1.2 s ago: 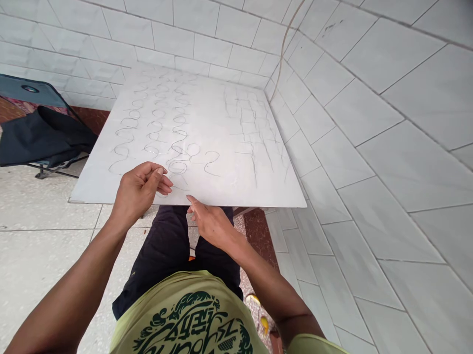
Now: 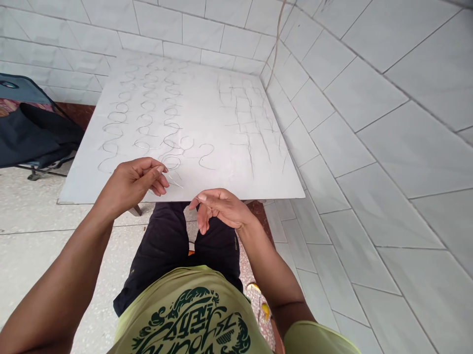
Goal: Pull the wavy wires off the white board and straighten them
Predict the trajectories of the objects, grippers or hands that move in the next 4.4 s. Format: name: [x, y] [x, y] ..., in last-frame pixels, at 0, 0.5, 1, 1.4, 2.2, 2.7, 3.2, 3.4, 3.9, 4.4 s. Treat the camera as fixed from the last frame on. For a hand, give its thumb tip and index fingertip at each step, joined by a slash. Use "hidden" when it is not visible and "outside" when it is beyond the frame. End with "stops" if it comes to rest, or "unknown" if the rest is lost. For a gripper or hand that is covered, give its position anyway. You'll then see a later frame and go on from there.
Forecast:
thin wavy metal wire: [180, 185] [184, 191] [195, 191] [208, 200] [205, 196] [209, 198] [219, 193] stops
left hand: [167, 170]/[168, 177] [174, 170]/[177, 178] [173, 172]/[174, 176] [186, 182]/[186, 186] [190, 188]/[190, 194] [186, 192]/[191, 193] [183, 174]/[184, 178] [192, 183]/[189, 180] [190, 185]/[194, 173] [191, 192]/[197, 178]
right hand: [201, 195]/[190, 209] [192, 208]/[187, 220] [203, 210]/[196, 219] [203, 185]/[194, 177] [199, 186]/[194, 181] [203, 188]/[197, 183] [211, 181]/[208, 176] [213, 178]/[211, 177] stops

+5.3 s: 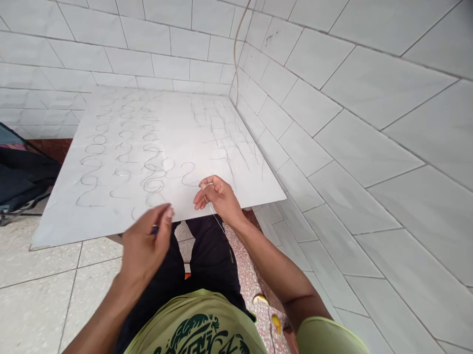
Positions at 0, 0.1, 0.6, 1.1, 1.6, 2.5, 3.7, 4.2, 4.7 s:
thin wavy metal wire: [208, 203] [207, 202] [206, 209] [203, 212] [200, 211] [206, 204] [198, 116] [195, 112] [196, 119]
left hand: [176, 216]/[174, 206] [198, 226]/[197, 218] [207, 218]/[211, 234] [209, 224]/[215, 230] [201, 230]/[207, 234] [209, 234]/[206, 217] unknown
right hand: [201, 184]/[203, 187] [201, 183]/[203, 186] [201, 187]/[202, 190] [198, 190]/[198, 194] [208, 196]/[203, 200] [211, 188]/[213, 193] [203, 122]/[202, 121] [200, 117]/[198, 119] [203, 113]/[202, 117]

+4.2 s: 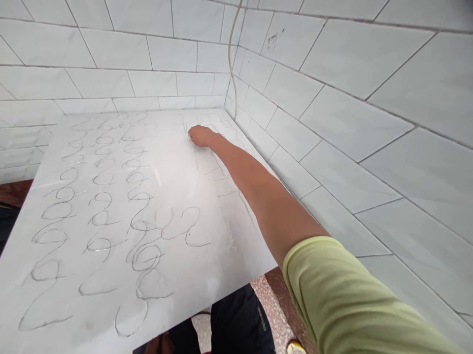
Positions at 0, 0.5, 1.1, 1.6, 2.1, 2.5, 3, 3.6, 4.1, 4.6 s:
thin wavy metal wire: [191, 228] [191, 228] [198, 246] [206, 267] [195, 333] outside outside outside stops

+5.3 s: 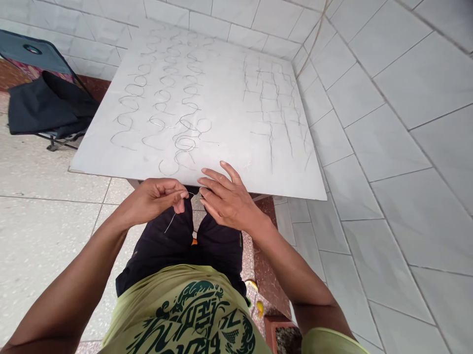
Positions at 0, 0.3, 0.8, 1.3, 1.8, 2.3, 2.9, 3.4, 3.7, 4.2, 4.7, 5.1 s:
thin wavy metal wire: [186, 194] [178, 190] [174, 187] [171, 186] [175, 187] [179, 188] [182, 193] [182, 188] [182, 188] [181, 188] [184, 188] [187, 186]
left hand: [189, 195]/[187, 203] [177, 194]/[170, 204] [169, 190]/[165, 199] [162, 185]/[159, 194] [166, 188]/[164, 195] [174, 192]/[172, 199] [180, 196]/[175, 204] unknown
right hand: [204, 202]/[198, 199] [212, 202]/[207, 206] [208, 202]/[203, 198] [206, 205]/[201, 208] [202, 206]/[208, 218] [193, 203]/[206, 209] [187, 199]/[199, 205] [212, 209]/[198, 216] [211, 207]/[197, 215] [208, 215]/[191, 207] [216, 212]/[202, 198] [217, 215]/[202, 199]

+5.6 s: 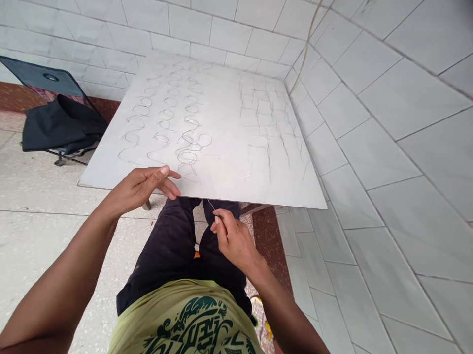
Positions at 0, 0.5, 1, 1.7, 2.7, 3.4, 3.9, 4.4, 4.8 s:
thin wavy metal wire: [202, 192] [220, 182] [208, 188] [207, 193] [249, 145] [240, 115] stops
thin looped metal wire: [204, 142] [204, 142] [204, 142] [204, 142] [204, 142] [204, 142] [204, 142] [211, 142] [217, 142]
left hand: [172, 170]/[179, 188] [165, 170]/[170, 171] [193, 175]/[201, 163] [200, 174]/[199, 176] [179, 224]/[182, 222] stops
right hand: [218, 222]/[213, 214] [230, 214]/[226, 207] [224, 218]/[218, 210] [216, 221]/[212, 216] [253, 152]/[251, 151] [244, 114]/[244, 115] [226, 126]/[227, 130] unknown

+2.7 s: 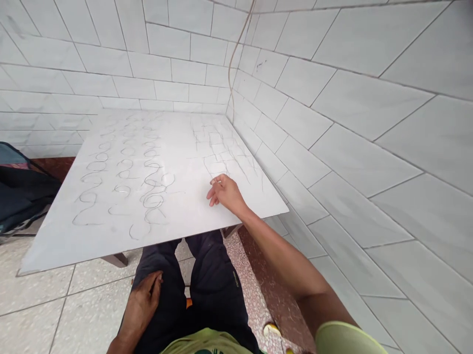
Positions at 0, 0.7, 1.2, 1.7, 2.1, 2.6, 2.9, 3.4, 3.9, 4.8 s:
thin wavy metal wire: [210, 179] [198, 153] stops
thin looped metal wire: [168, 182] [168, 182] [168, 182] [176, 182] [182, 181] [192, 186] [191, 186] [189, 200] [175, 224] [167, 243]
left hand: [161, 279]/[164, 274] [162, 276]/[166, 271] [163, 278]/[168, 273] [163, 278]/[167, 274] [163, 278]/[166, 274] [164, 278]/[167, 274] [164, 278]/[167, 273] [170, 272]/[173, 260] [170, 243]/[173, 248] [166, 246]/[167, 256]
right hand: [214, 184]/[213, 184] [200, 152]/[201, 153] [187, 166]/[189, 169] unknown

